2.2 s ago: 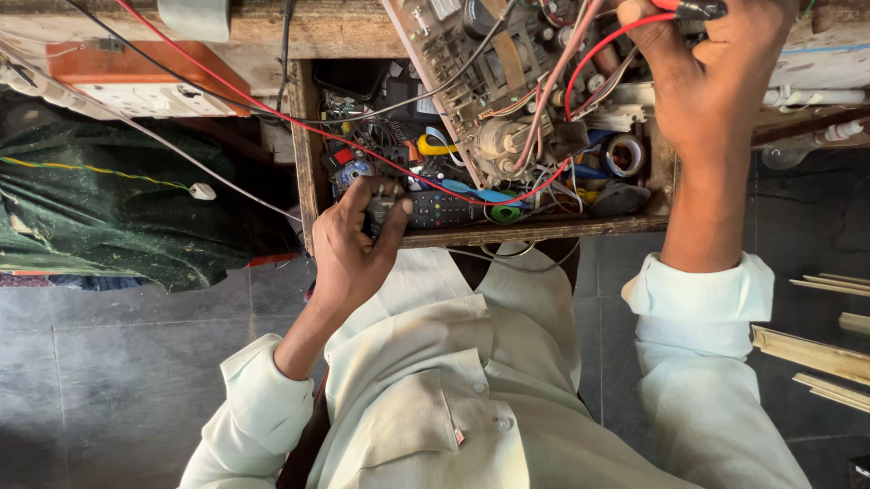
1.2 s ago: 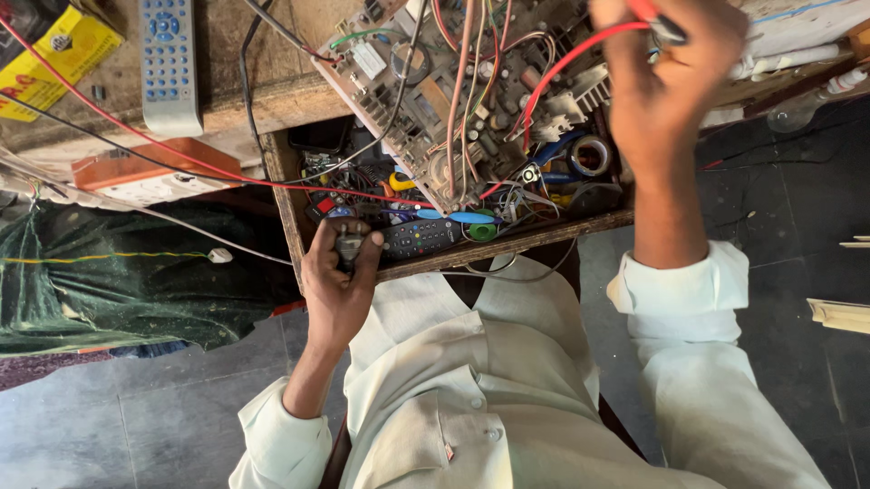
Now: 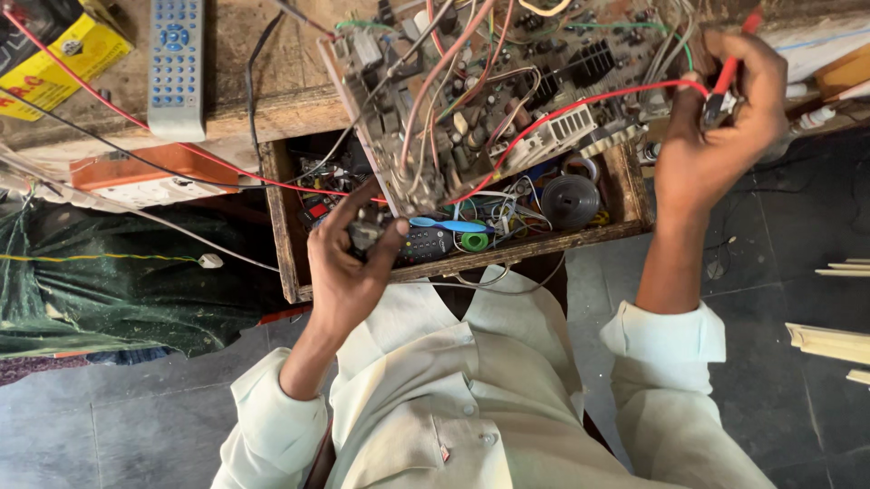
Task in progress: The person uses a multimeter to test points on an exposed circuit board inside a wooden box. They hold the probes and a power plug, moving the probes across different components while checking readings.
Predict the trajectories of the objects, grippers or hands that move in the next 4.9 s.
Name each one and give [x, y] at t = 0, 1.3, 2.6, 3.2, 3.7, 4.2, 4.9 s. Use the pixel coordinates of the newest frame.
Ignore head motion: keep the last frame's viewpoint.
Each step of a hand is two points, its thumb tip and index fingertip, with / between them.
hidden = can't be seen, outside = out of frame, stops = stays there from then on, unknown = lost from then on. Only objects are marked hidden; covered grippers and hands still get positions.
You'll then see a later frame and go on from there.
red multimeter probe: [730, 65] [704, 109] [701, 218] [684, 165] [669, 157] [673, 156] [673, 149]
grey power plug with cord: [364, 232] [302, 192] [238, 246] [111, 267] [117, 253] [128, 253] [130, 248]
large dusty circuit board: [503, 82] [479, 55] stops
left hand: [405, 224]/[383, 181] [340, 182]/[328, 150] [243, 262]/[230, 235] [121, 237]/[110, 244] [126, 224]/[127, 237] [130, 226]/[133, 254] [130, 221]/[136, 252]
right hand: [689, 79]/[725, 36] [656, 112]/[703, 85] [690, 266]/[694, 251] [678, 165]/[670, 171] [640, 163]/[661, 146] [645, 150]/[658, 153] [648, 154]/[678, 129]

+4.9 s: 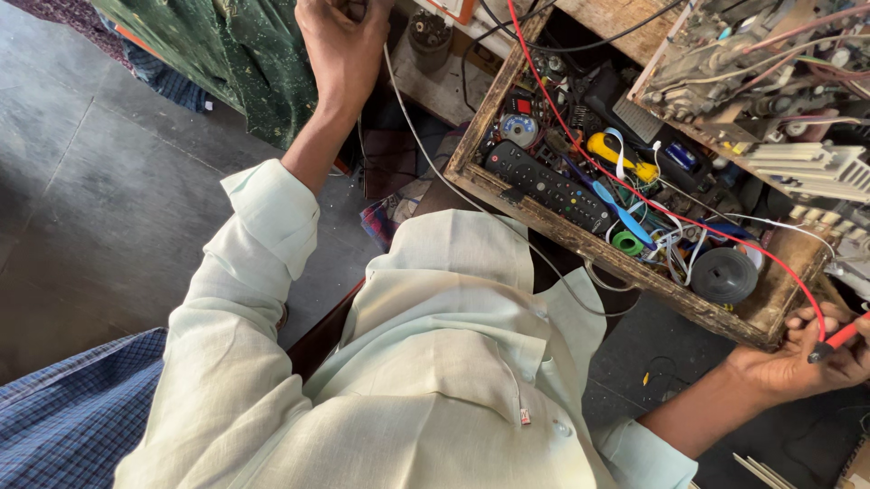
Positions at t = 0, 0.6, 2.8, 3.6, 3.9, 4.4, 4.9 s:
red multimeter probe: [844, 334] [837, 332] [814, 339] stops
grey power plug with cord: [353, 8] [356, 4] outside stops
left hand: outside/[358, 17] outside outside outside outside outside outside
right hand: [818, 320]/[865, 323] [815, 315]/[856, 324] [810, 333]/[814, 335] stops

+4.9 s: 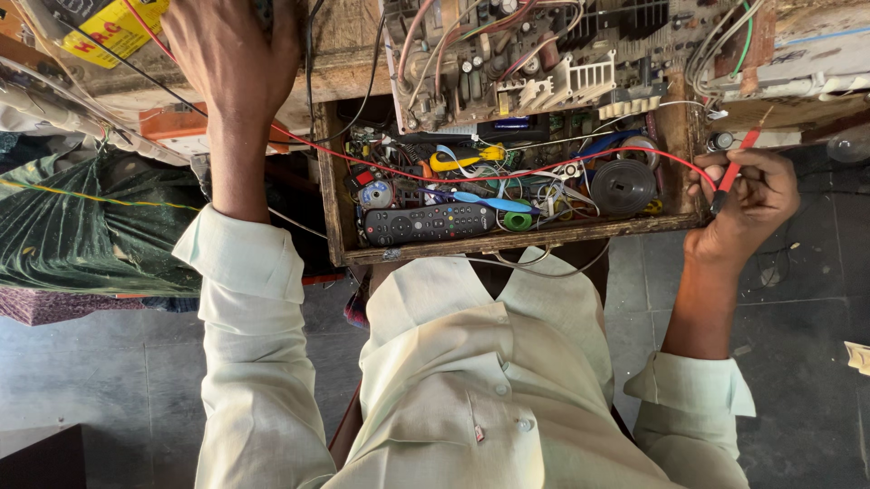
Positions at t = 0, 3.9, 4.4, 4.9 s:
red multimeter probe: [735, 166] [730, 173] [738, 171] [775, 186]
right hand: [722, 165]/[735, 162] [721, 170]/[729, 168] [721, 168]/[736, 165] [734, 178]/[768, 167]

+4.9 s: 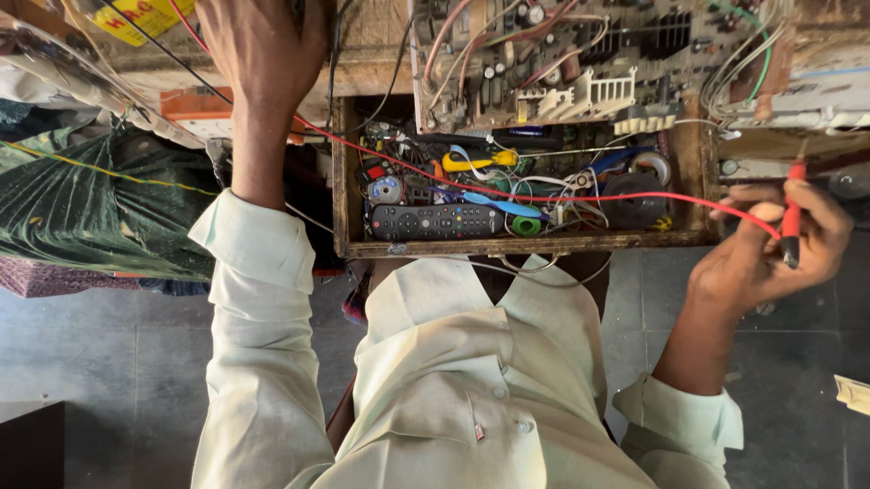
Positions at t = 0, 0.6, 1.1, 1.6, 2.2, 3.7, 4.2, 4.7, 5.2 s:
red multimeter probe: [792, 211] [714, 185] [685, 185] [659, 193] [648, 185] stops
right hand: [752, 201]/[786, 192] [690, 183]/[710, 165] [661, 190]/[685, 162] [654, 193]/[661, 165] [644, 188]/[651, 159] [646, 195]/[654, 166] [648, 193]/[655, 164] stops

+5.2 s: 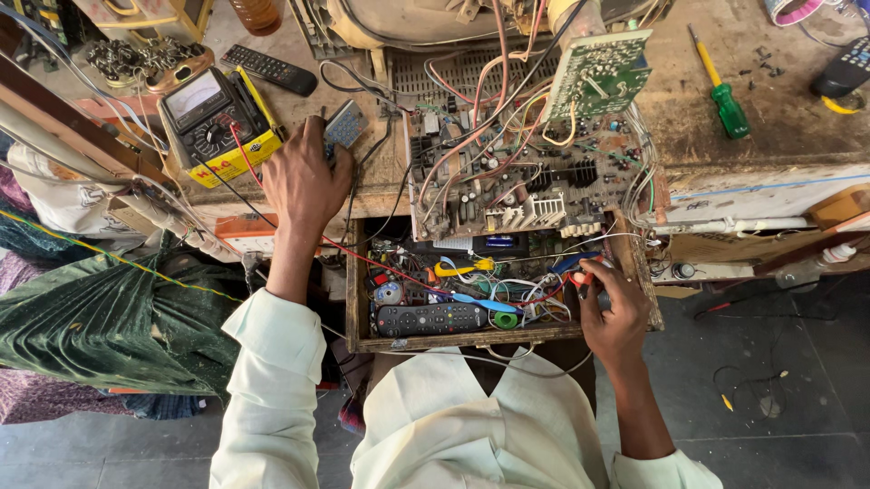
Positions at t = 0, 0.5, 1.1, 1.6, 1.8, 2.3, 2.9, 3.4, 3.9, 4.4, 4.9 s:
silver remote with blue buttons: [336, 132] [339, 131] [343, 132] [344, 132] [342, 132] [343, 136] [344, 138] [346, 118] [353, 122] stops
left hand: [338, 146]/[319, 138] [339, 146]/[320, 138] [338, 150]/[323, 134] [340, 160]/[326, 118] [335, 157]/[319, 117] [334, 161]/[322, 119] [336, 163]/[323, 119] [328, 152]/[330, 101] [335, 156]/[336, 104] stops

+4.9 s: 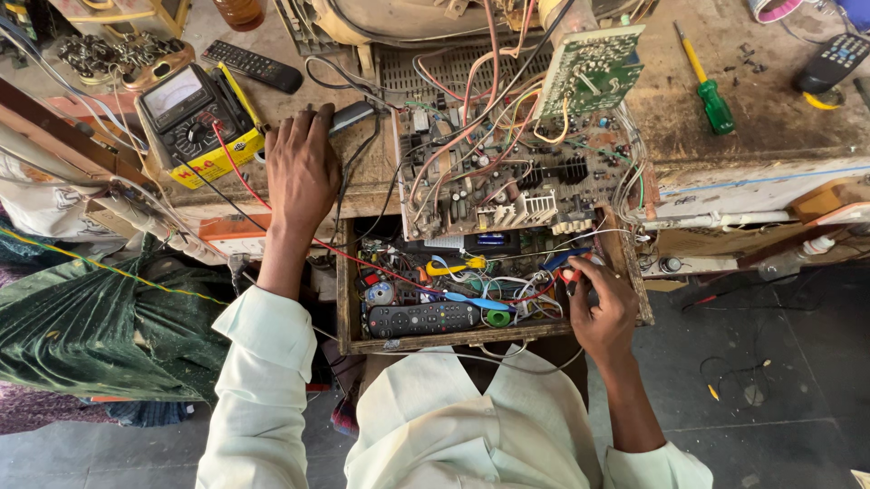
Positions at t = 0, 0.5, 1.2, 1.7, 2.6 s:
left hand: [325, 150]/[325, 105] [326, 148]/[325, 107] [327, 155]/[328, 125] [331, 154]/[332, 121] [333, 152]/[334, 119]

